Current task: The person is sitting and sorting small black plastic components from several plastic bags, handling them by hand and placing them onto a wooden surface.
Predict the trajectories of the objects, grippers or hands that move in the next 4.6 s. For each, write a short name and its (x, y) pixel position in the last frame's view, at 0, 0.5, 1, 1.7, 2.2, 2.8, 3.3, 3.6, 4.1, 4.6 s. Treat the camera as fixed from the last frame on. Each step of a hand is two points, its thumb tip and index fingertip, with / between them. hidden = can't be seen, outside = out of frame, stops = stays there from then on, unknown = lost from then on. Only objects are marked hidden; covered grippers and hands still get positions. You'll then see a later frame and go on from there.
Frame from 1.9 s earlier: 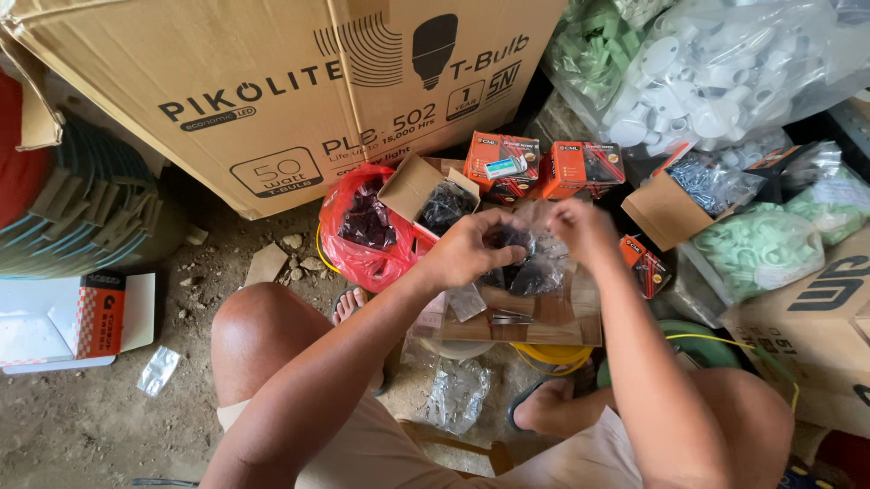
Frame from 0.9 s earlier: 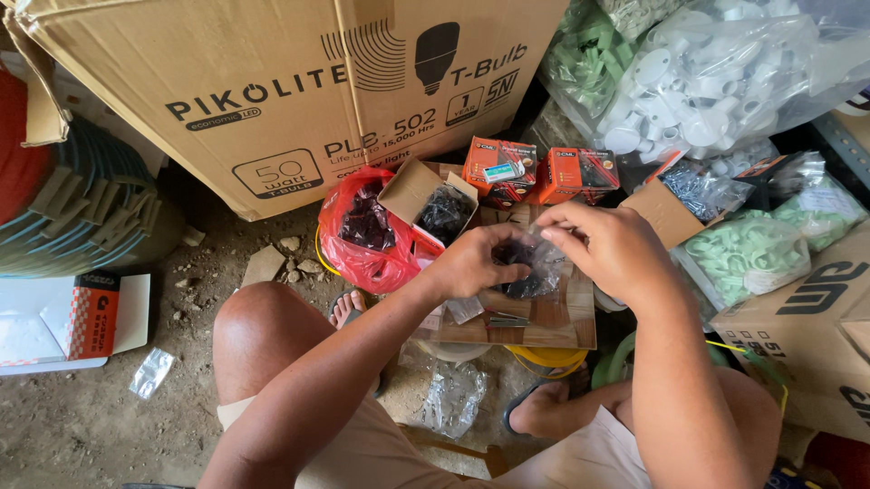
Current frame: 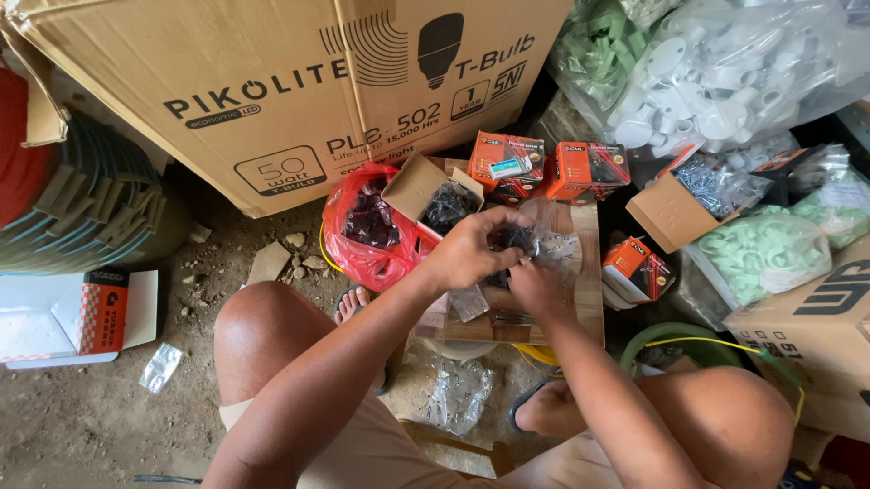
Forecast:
left hand: (521, 256)/(529, 225) (519, 254)/(529, 224) (523, 259)/(532, 231) (523, 262)/(534, 235) (518, 255)/(526, 228) (519, 254)/(527, 228) (520, 254)/(528, 226) (523, 258)/(531, 231) (527, 264)/(534, 238) (536, 262)/(548, 232)
right hand: (509, 275)/(514, 269) (518, 268)/(522, 272) (584, 200)/(584, 190) (579, 188)/(570, 182) (512, 286)/(518, 268) (522, 263)/(525, 262) (544, 231)/(543, 231) (572, 193)/(579, 187) (544, 218)/(552, 218) (573, 182)/(568, 180)

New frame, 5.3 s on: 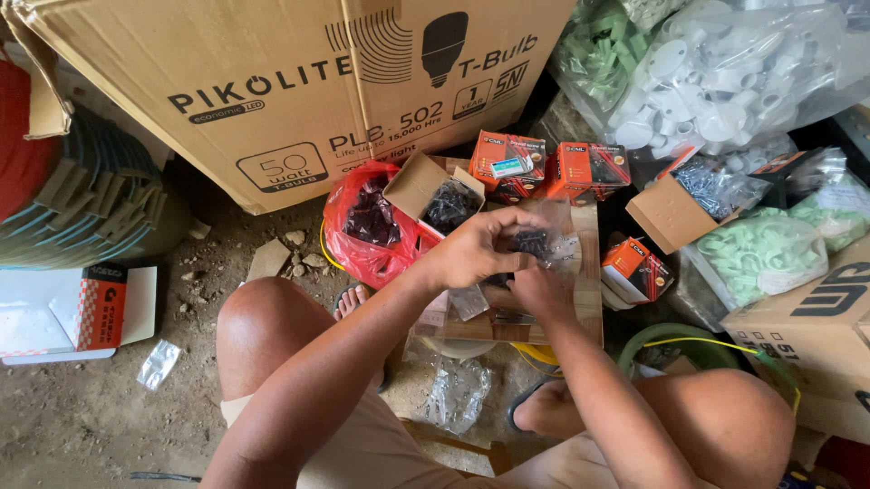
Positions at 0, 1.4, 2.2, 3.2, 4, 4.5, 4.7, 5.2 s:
right hand: (502, 280)/(525, 269) (516, 260)/(536, 266) (536, 260)/(539, 260) (557, 234)/(550, 227) (521, 271)/(530, 275) (504, 271)/(521, 249) (505, 275)/(524, 238) (578, 210)/(574, 201)

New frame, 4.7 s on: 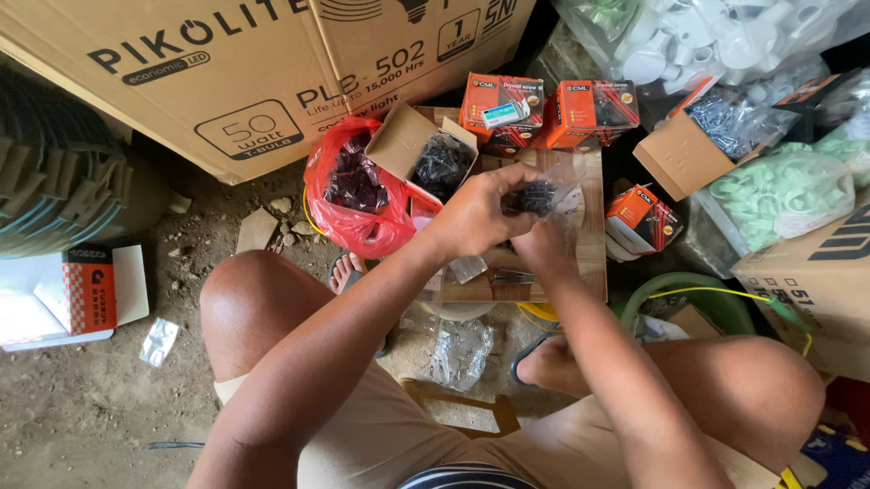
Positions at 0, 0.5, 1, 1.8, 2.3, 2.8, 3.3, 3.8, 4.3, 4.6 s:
small clear plastic bag of black screws: (534, 196) (531, 191) (535, 199) (532, 199) (525, 186) (521, 183) stops
left hand: (539, 219)/(553, 187) (533, 215)/(544, 181) (533, 221)/(547, 187) (536, 222)/(552, 187) (530, 210)/(540, 177) (529, 205)/(537, 173) stops
right hand: (503, 231)/(522, 190) (581, 157)/(577, 146) (576, 174)/(569, 164) (587, 153)/(581, 143) (516, 205)/(550, 193) (516, 233)/(519, 240) (516, 230)/(514, 242) (509, 231)/(513, 239) (533, 209)/(538, 200) (508, 231)/(513, 229)

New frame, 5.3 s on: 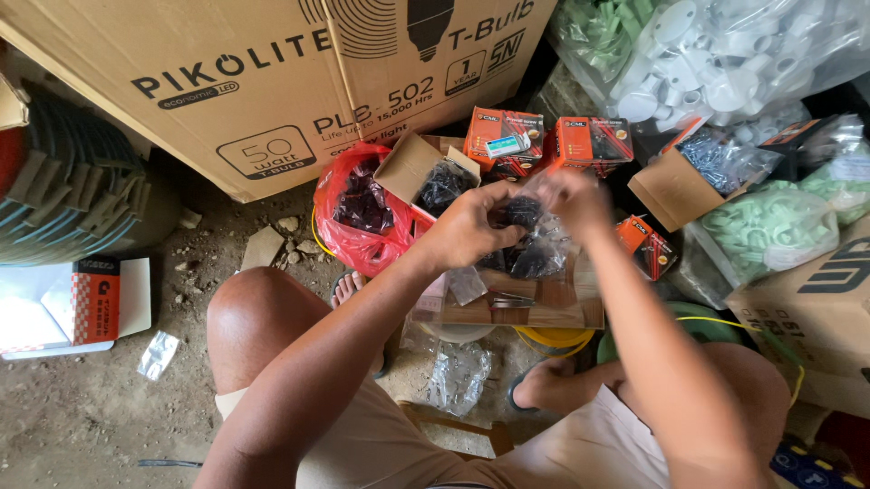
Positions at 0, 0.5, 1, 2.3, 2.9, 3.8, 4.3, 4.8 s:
right hand: (536, 191)/(545, 180) (558, 196)/(556, 183) (575, 169)/(566, 167) (506, 256)/(514, 253) (538, 233)/(538, 235) (570, 197)/(564, 191) (589, 160)/(582, 156) (516, 248)/(531, 249)

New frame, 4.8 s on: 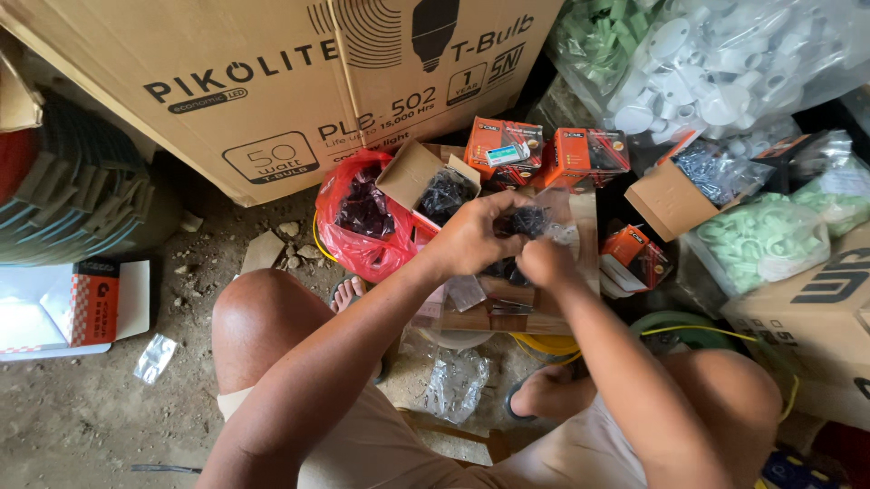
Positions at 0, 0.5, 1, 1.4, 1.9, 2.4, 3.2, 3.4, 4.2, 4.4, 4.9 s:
right hand: (515, 256)/(530, 257) (498, 269)/(506, 259) (512, 260)/(521, 258) (522, 248)/(523, 248) (537, 225)/(540, 227) (557, 197)/(559, 186) (526, 240)/(535, 258) (510, 262)/(522, 255) (520, 252)/(520, 251) (524, 245)/(529, 247) (591, 173)/(592, 168)

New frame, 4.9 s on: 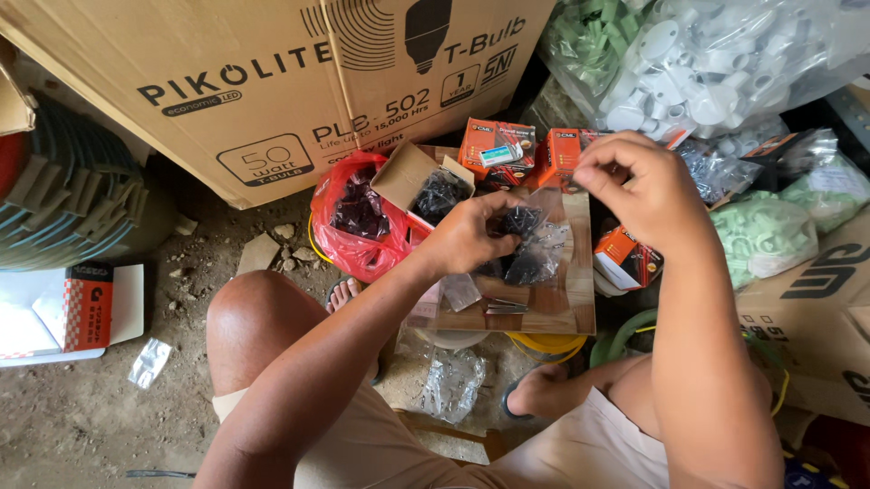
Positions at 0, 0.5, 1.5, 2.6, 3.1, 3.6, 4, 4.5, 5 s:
right hand: (581, 173)/(582, 169) (553, 209)/(556, 211) (554, 224)/(556, 220) (496, 272)/(508, 263) (500, 267)/(513, 259) (502, 257)/(523, 262) (552, 189)/(549, 184) (565, 209)/(564, 199) (558, 203)/(552, 201)

